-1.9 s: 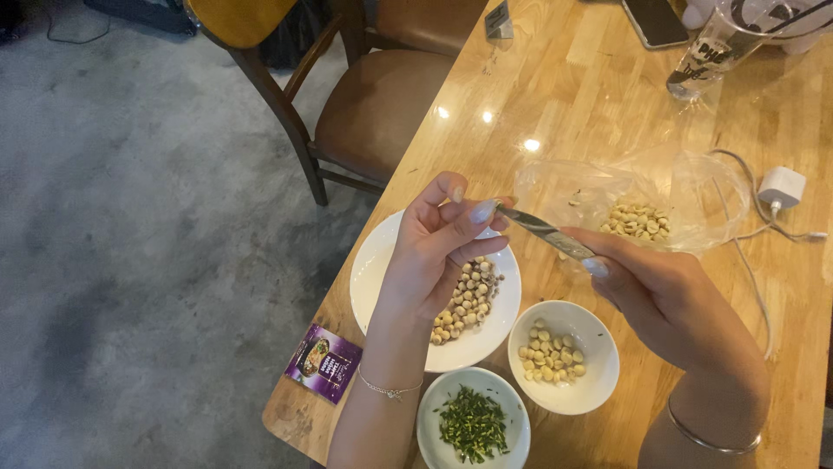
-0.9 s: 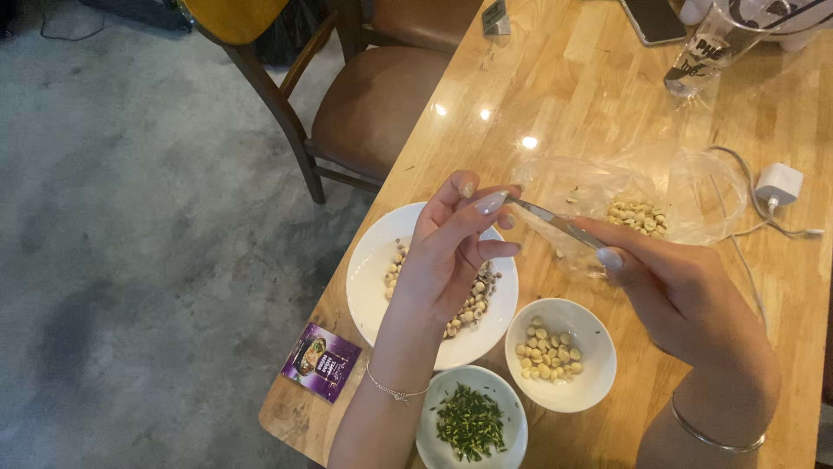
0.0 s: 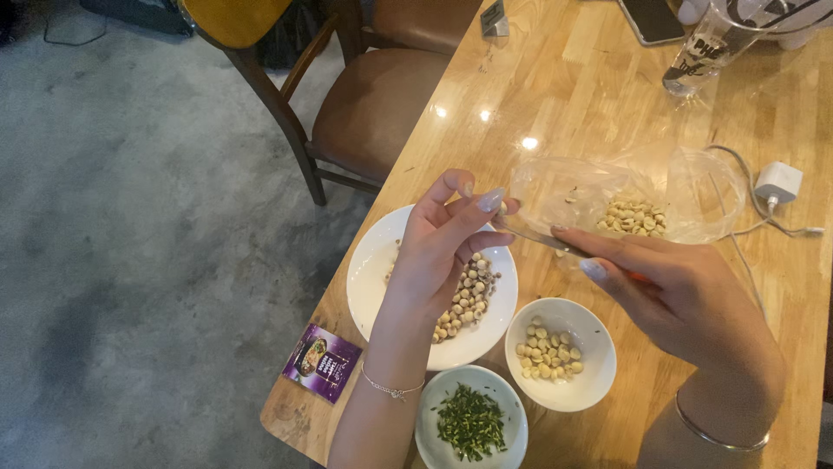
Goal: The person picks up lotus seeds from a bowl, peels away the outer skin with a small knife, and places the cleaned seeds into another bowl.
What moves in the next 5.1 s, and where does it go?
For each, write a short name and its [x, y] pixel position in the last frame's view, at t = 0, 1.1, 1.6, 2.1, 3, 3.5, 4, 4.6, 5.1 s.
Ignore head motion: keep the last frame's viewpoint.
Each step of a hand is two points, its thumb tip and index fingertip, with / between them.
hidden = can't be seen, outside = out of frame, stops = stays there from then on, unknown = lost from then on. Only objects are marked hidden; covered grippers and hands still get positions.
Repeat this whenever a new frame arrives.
small knife with orange handle: [583, 255] [580, 277] [581, 284] [575, 292] [579, 296] [497, 396] [497, 397] [565, 316] [615, 279]
pale lotus seed: [501, 208] [551, 256] [549, 263] [544, 270] [543, 284] hidden hidden [446, 429] [446, 429]
left hand: [487, 202]/[474, 192] [545, 268]/[533, 232] [538, 271]/[543, 236] [541, 280]/[549, 237] [537, 290]/[540, 269] [484, 257]/[487, 226] [540, 329]/[577, 294] [554, 281]/[561, 293] [499, 301]/[521, 276]
right hand: [589, 269]/[572, 231] [584, 269]/[570, 244] [585, 279]/[567, 254] [576, 286]/[560, 265] [578, 302]/[557, 269] [520, 408]/[483, 384] [523, 401]/[488, 385] [574, 336]/[542, 294] [607, 296]/[604, 264]

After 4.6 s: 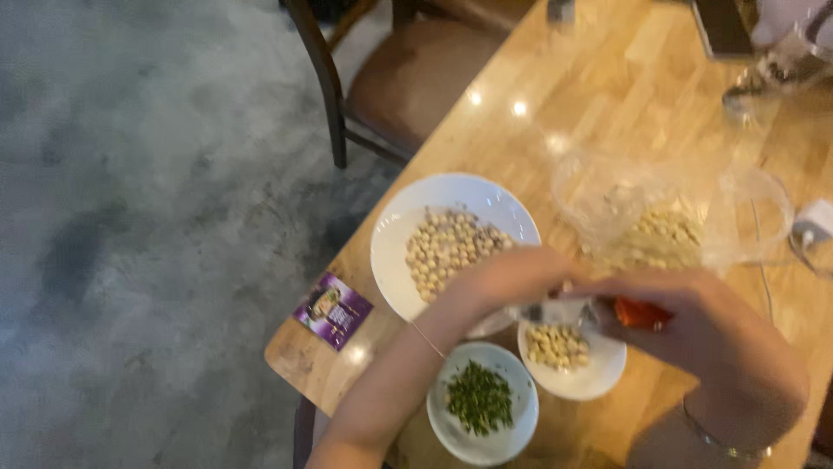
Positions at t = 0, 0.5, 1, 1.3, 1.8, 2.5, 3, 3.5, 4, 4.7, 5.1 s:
small knife with orange handle: [595, 313] [652, 284] [668, 272] [648, 274] [577, 277] [610, 253] [622, 256] [622, 254] [621, 257] [615, 268] [586, 278]
left hand: [584, 280]/[588, 294] [530, 287]/[558, 265] [512, 270]/[510, 261] [477, 264]/[486, 232] [486, 275]/[487, 256] [439, 395]/[436, 390] [472, 394]/[465, 388] [441, 393]/[437, 387] [562, 388]/[571, 373] [468, 282]/[481, 257] [466, 259]/[473, 243]
right hand: [599, 334]/[574, 287] [641, 300]/[643, 269] [650, 286]/[652, 262] [631, 295]/[634, 270] [584, 308]/[582, 278] [607, 277]/[619, 251] [618, 281]/[625, 258] [616, 279]/[626, 250] [617, 281]/[627, 251] [616, 296]/[612, 265] [580, 303]/[581, 266]

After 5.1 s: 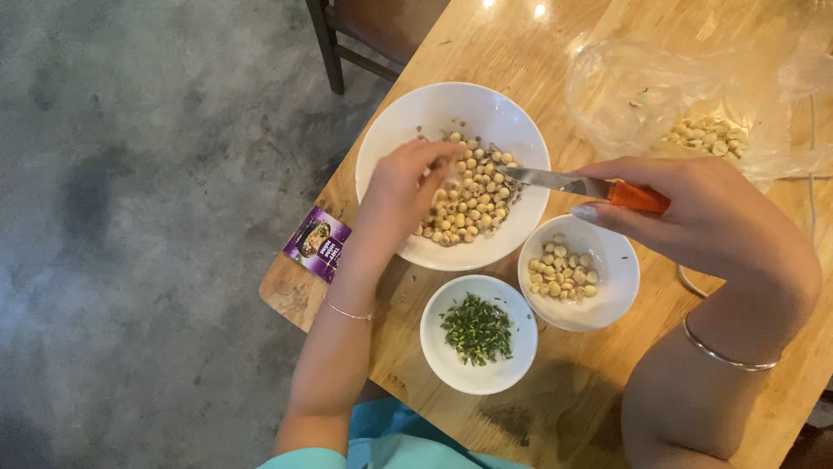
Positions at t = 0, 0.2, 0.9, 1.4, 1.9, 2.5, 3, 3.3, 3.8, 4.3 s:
small knife with orange handle: [590, 188] [590, 182] [463, 168] [440, 185] [438, 179] [440, 156] [452, 156] [440, 159] [441, 161] [509, 159]
pale lotus seed: [454, 162] [441, 147] [445, 167] [428, 161] [432, 158] [437, 155] [445, 160] [437, 162] [437, 156] [453, 182]
left hand: [453, 179]/[461, 159] [434, 151]/[445, 128] [436, 167]/[428, 128] [424, 165]/[402, 128] [426, 165]/[424, 141] [420, 156]/[402, 151] [430, 164]/[404, 150] [423, 163]/[399, 155] [425, 159]/[404, 154] [446, 181]/[426, 166]
right hand: [582, 216]/[584, 175] [583, 208]/[588, 174] [478, 186]/[461, 134] [457, 204]/[436, 152] [452, 197]/[435, 150] [470, 182]/[451, 154] [476, 181]/[461, 143] [468, 182]/[442, 151] [462, 188]/[447, 144] [463, 193]/[470, 168]

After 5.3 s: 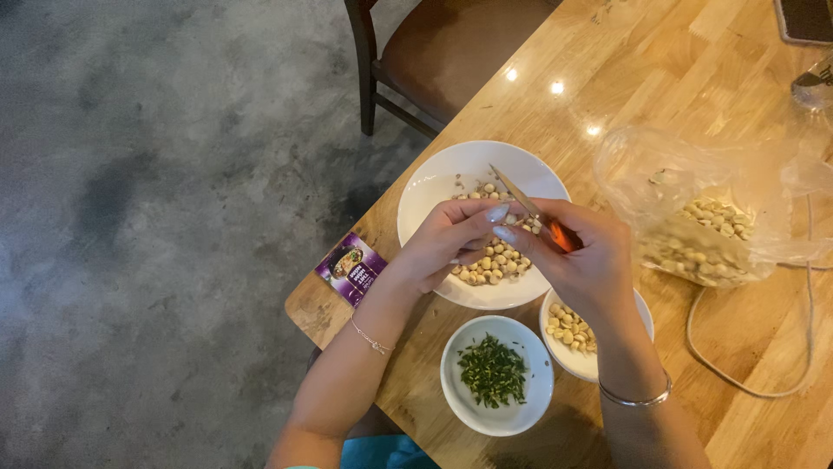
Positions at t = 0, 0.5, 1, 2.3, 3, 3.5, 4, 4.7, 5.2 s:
small knife with orange handle: [536, 212] [530, 224] [528, 230] [541, 227] [524, 237] [504, 212] [491, 208] [483, 208] [479, 210]
pale lotus seed: [502, 221] [496, 232] hidden [490, 214] [502, 236] [486, 213] [478, 207] stops
left hand: [496, 213]/[523, 211] [494, 224]/[497, 237] [498, 234]/[499, 244] [488, 214]/[499, 213] [496, 234]/[511, 236] [478, 214]/[495, 217] [472, 203]/[478, 222] [476, 212]/[474, 207] [473, 220]/[464, 203]
right hand: [506, 230]/[513, 203] [512, 235]/[529, 203] [514, 245]/[522, 209] [531, 238]/[540, 215] [510, 253]/[509, 221] [533, 222]/[498, 248] [517, 226]/[487, 196] [505, 230]/[484, 200] [502, 230]/[479, 206]

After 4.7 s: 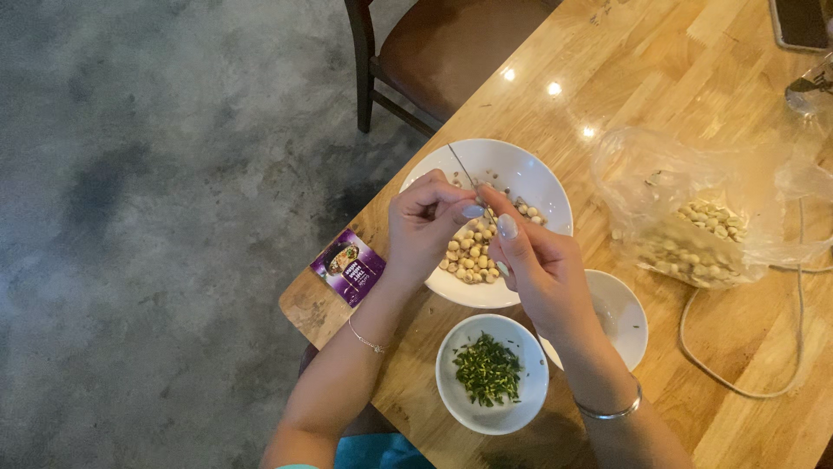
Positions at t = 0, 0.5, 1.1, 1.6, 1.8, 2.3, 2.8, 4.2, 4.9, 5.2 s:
small knife with orange handle: [485, 203] [481, 205] [484, 213] [559, 227] [600, 295] [577, 223] [537, 240] [654, 301] [679, 275] [691, 270]
pale lotus seed: [482, 208] [478, 207] [478, 213] [481, 211] [481, 210] [491, 215] [502, 215] [474, 219] [571, 294] hidden
left hand: [478, 207]/[475, 203] [474, 216]/[466, 199] [483, 217]/[468, 217] [471, 211]/[488, 212] [469, 209]/[487, 208] [479, 219]/[488, 209] [502, 229]/[507, 230] [470, 186]/[489, 167] [552, 286]/[559, 272] [566, 295]/[562, 299]
right hand: [507, 225]/[486, 196] [504, 225]/[481, 202] [502, 234]/[487, 207] [587, 237]/[551, 212] [624, 298]/[584, 278] [544, 263]/[547, 206] [516, 243]/[515, 211] [632, 315]/[614, 282] [663, 293]/[678, 289] [681, 286]/[681, 262]

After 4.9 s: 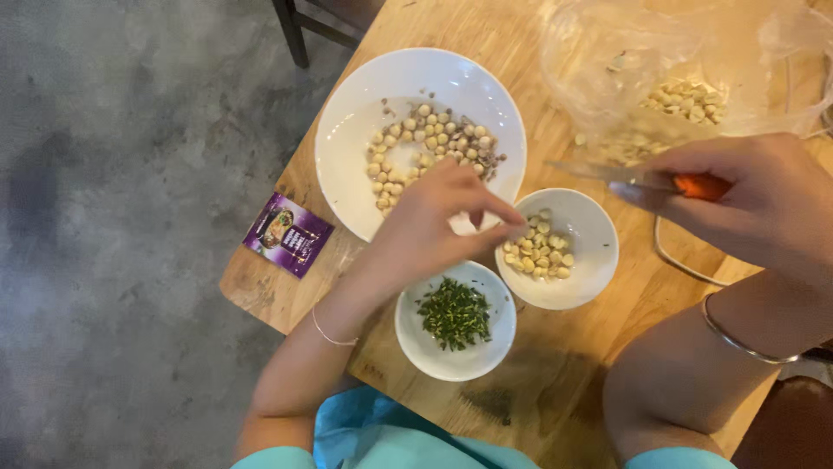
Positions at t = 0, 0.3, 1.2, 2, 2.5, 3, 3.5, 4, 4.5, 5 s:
small knife with orange handle: [648, 180] [659, 173] [657, 186] [460, 232] [456, 230] [435, 198] [397, 205] [386, 207] [380, 206] [385, 211]
pale lotus seed: hidden hidden hidden hidden hidden [408, 206] [399, 215] [392, 214] [384, 213] [391, 218]
left hand: [500, 220]/[507, 202] [524, 224]/[520, 230] [496, 350]/[480, 332] [384, 170]/[451, 151] [421, 213]/[445, 190] [388, 196]/[397, 151] [386, 196]/[386, 160] [378, 194]/[376, 166] [377, 193]/[372, 181] [376, 197]/[374, 181]
right hand: [631, 204]/[648, 196] [648, 194]/[648, 165] [653, 215]/[646, 175] [468, 255]/[451, 211] [466, 223]/[442, 202] [447, 226]/[419, 162] [405, 222]/[386, 174] [401, 224]/[380, 176] [395, 224]/[377, 175] [403, 225]/[382, 177]

